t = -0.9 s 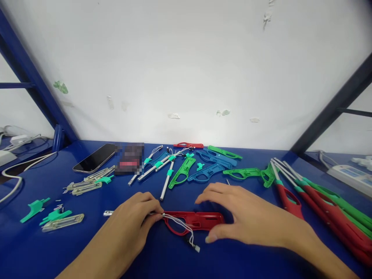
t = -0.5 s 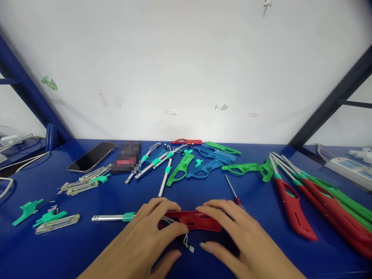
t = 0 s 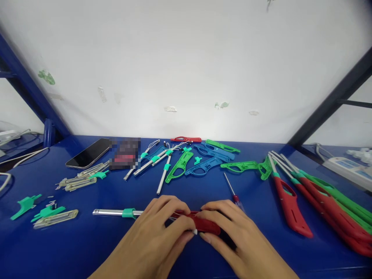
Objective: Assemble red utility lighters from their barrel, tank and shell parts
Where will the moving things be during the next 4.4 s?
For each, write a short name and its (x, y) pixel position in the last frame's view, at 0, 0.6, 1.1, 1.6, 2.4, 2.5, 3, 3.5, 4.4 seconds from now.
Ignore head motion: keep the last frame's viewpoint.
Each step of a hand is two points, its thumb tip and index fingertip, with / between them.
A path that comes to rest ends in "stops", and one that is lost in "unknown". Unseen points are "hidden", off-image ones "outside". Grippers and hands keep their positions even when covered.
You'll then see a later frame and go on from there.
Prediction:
red lighter shell half: (195, 221) (189, 221) (182, 222) (184, 223) stops
left hand: (186, 226)/(196, 231) (159, 204)/(169, 196) (149, 208)/(154, 219) (151, 207)/(159, 221) (152, 218)/(157, 224) (152, 218)/(157, 223) (151, 218)/(157, 223) (152, 218)/(156, 221) (153, 216)/(167, 215)
right hand: (202, 234)/(194, 220) (204, 234)/(196, 217) (197, 227)/(193, 224) (197, 227)/(193, 227) (201, 228)/(189, 227) stops

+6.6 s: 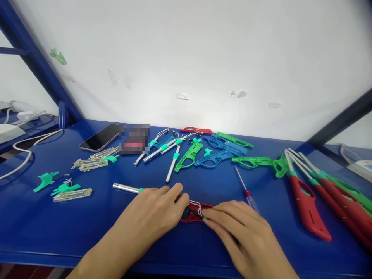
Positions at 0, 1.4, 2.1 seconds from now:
left hand: (172, 197)/(178, 209) (153, 196)/(169, 202) (160, 201)/(179, 209)

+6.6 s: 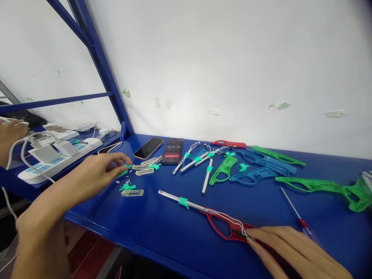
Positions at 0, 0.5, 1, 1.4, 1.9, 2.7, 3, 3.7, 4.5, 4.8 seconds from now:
red lighter shell half: hidden (240, 228) (242, 228) (247, 229) (246, 230) (249, 233) stops
mint green plastic trigger: (123, 170) (213, 207) (211, 194) (223, 213) (227, 219) (229, 222) (229, 222) (231, 226) stops
left hand: (128, 168)/(132, 167) (220, 201)/(222, 205) (223, 201)/(218, 202) (233, 215)/(234, 221) (236, 221)/(236, 227) (238, 223)/(236, 229) (238, 222)/(237, 230) (241, 228)/(241, 232) stops

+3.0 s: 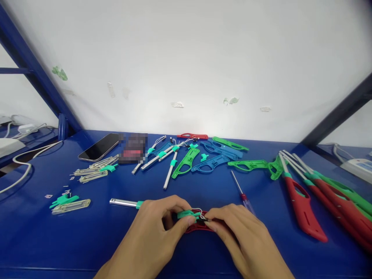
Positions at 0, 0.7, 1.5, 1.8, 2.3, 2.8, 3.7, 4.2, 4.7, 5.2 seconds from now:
red lighter shell half: (199, 224) (200, 224) (199, 223) (199, 225) (201, 224) (201, 225) (202, 218) (202, 215) (200, 211) (200, 211)
metal barrel with green collar and wires: (149, 206) (151, 205) (151, 205) (151, 205) (154, 203) (157, 200) (159, 202) (158, 203) (157, 205) (156, 208)
mint green plastic trigger: (187, 215) (188, 218) (188, 216) (189, 217) (190, 219) (193, 218) (197, 220) (199, 222) (200, 221) (207, 229)
left hand: (194, 213)/(194, 220) (197, 217)/(197, 221) (196, 216)/(199, 222) (197, 216)/(199, 221) (197, 218)/(199, 223) (197, 217)/(204, 218) (201, 218)/(205, 215) (202, 220)/(207, 218) (204, 220)/(208, 217) (200, 226)/(211, 229)

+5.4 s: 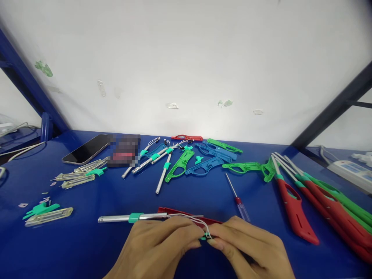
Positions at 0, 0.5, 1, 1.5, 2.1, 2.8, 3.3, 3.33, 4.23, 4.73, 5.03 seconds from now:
red lighter shell half: (192, 219) (192, 219) (192, 219) (192, 219) (192, 219) (192, 219) (189, 232) (189, 232) (186, 236) stops
metal barrel with green collar and wires: (145, 216) (146, 216) (145, 219) (145, 218) (145, 219) (153, 221) (146, 211) (145, 210) (142, 227) stops
mint green plastic trigger: (201, 236) (200, 233) (202, 235) (201, 237) (201, 235) (196, 225) (190, 228) stops
left hand: (190, 233)/(208, 234) (190, 228)/(205, 228) (189, 232)/(210, 236) (196, 234)/(208, 237) (193, 236)/(209, 240) (172, 217)/(180, 209) (147, 210)/(157, 210) (147, 210)/(155, 212) (145, 226)/(153, 235) (142, 229)/(153, 237) unknown
right hand: (211, 239)/(200, 234) (212, 236)/(201, 228) (209, 236)/(199, 232) (211, 239)/(197, 229) (209, 239)/(198, 231) (211, 226)/(207, 227) (204, 235)/(200, 230) (203, 235)/(199, 230) (201, 232)/(200, 231) (198, 234)/(199, 233) (198, 234)/(199, 233)

